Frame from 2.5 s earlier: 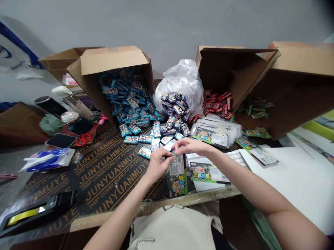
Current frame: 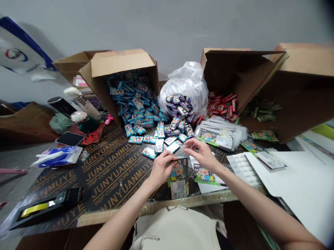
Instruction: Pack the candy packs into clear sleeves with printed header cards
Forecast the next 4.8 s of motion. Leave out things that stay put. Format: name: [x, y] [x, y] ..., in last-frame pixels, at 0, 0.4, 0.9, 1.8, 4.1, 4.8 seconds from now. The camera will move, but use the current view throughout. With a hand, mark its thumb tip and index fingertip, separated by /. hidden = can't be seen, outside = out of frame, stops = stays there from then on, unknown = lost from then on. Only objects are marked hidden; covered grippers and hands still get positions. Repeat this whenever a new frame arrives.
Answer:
clear sleeve with printed header card: [178, 178] [178, 179] [178, 178] [117, 167] [114, 133] [116, 133]
left hand: [176, 162]/[181, 161] [172, 163]/[174, 162] [177, 161]/[173, 157] [129, 186]/[125, 174] [127, 141]/[123, 135] [144, 154]/[132, 151]
right hand: [186, 150]/[184, 146] [173, 159]/[179, 158] [175, 155]/[173, 150] [227, 183]/[228, 178] [221, 180]/[220, 179] [228, 179]/[226, 173]

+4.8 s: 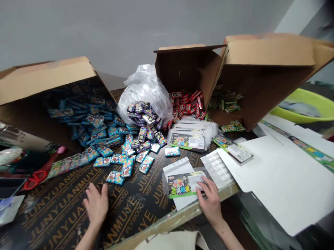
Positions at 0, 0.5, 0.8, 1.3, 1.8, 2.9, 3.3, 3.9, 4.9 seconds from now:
clear sleeve with printed header card: [187, 142] [187, 142] [186, 146] [187, 142] [176, 146] [120, 211] [113, 212] [125, 215] [130, 204]
left hand: [104, 185]/[92, 184] [125, 170]/[111, 168] [130, 178]/[122, 166] [127, 183]/[125, 171] [126, 187]/[125, 166] [110, 194]/[119, 190] [99, 204]/[122, 189] [118, 202]/[128, 192] [111, 207]/[134, 200]
right hand: [201, 190]/[198, 183] [189, 150]/[190, 137] [191, 151]/[191, 142] [192, 149]/[191, 149] [169, 151]/[173, 155] [123, 182]/[129, 160] [122, 179]/[131, 162] [120, 193]/[122, 174] [127, 172]/[140, 153]

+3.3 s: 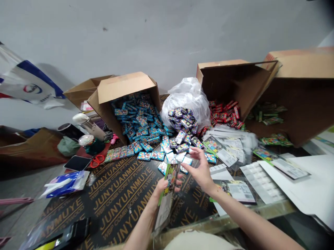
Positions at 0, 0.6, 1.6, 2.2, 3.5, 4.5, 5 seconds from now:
clear sleeve with printed header card: [167, 194] [177, 199] [183, 190] [185, 193] [187, 192] [189, 198] [190, 200]
left hand: [169, 181]/[178, 175] [180, 183]/[184, 179] [180, 185]/[194, 185] [187, 188]/[189, 184] [182, 184]/[181, 177] [184, 178]/[182, 175] [183, 185]/[185, 184]
right hand: [182, 166]/[186, 153] [181, 176]/[179, 162] [190, 159]/[196, 146] [191, 179]/[181, 164] [190, 178]/[189, 173] [192, 175]/[190, 173] [194, 180]/[189, 177]

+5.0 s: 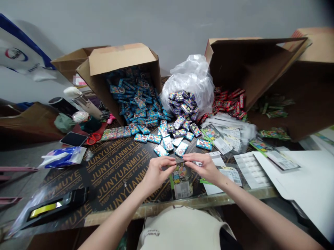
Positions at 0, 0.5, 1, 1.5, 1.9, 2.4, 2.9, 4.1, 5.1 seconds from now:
clear sleeve with printed header card: [181, 180] [154, 165] [134, 186] [132, 179] [139, 174] [159, 169] [165, 165] stops
blue candy pack: [161, 151] [158, 154] [155, 156] [177, 163] [181, 161] [181, 167] hidden hidden hidden
left hand: [176, 167]/[178, 166] [134, 163]/[133, 160] [152, 195]/[153, 170] [182, 161]/[181, 161] [150, 184]/[150, 160] [162, 178]/[163, 153] [168, 174]/[165, 150] [178, 166]/[176, 161] [165, 173]/[164, 153]
right hand: [187, 163]/[183, 160] [170, 164]/[167, 158] [163, 162]/[150, 147] [183, 176]/[185, 146] [185, 172]/[183, 153] [184, 178]/[181, 156] [192, 159]/[192, 146] [186, 170]/[184, 150] [193, 147]/[196, 134]

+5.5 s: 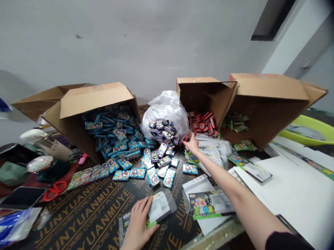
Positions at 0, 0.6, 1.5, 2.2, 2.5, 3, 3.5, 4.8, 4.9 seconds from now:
clear sleeve with printed header card: [148, 212] [147, 215] [147, 219] [153, 207] [157, 205] [159, 207] [160, 208] [148, 221] [148, 221]
red candy pack: [186, 139] [180, 173] [176, 192] hidden hidden hidden hidden hidden hidden
green candy pack: hidden hidden hidden hidden hidden [244, 143] [246, 137] [178, 195] [178, 200]
left hand: [155, 223]/[153, 198] [165, 207]/[161, 188] [158, 226]/[155, 192] [160, 213]/[151, 184] [161, 212]/[156, 186] [162, 214]/[161, 195] [162, 218]/[161, 198] [161, 231]/[158, 197] [160, 231]/[156, 195]
right hand: [184, 140]/[190, 133] [187, 168]/[182, 162] [179, 205]/[175, 182] [173, 216]/[171, 186] [184, 187]/[184, 167] [238, 145]/[249, 139] [244, 138]/[250, 134] [181, 209]/[177, 185] [180, 216]/[176, 189]

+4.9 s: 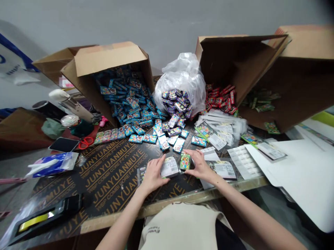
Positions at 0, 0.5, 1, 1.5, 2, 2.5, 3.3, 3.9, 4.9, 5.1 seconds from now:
clear sleeve with printed header card: [159, 170] [169, 167] [174, 173] [172, 175] [172, 175] [174, 173] [177, 172] [177, 174] [161, 173] [156, 171]
left hand: [168, 179]/[166, 155] [172, 163]/[165, 149] [165, 152]/[166, 156] [167, 155]/[166, 155] [167, 157]/[167, 157] [167, 158]/[173, 156] [170, 156]/[173, 156] [170, 158]/[172, 158] [152, 162]/[150, 158] [166, 178]/[170, 164]
right hand: [185, 172]/[184, 152] [184, 151]/[183, 142] [178, 148]/[179, 142] [178, 151]/[175, 151] [173, 152]/[174, 152] [200, 147]/[197, 145] [203, 151]/[202, 154] [172, 152]/[176, 154] [208, 143]/[208, 144] [208, 148]/[206, 147]

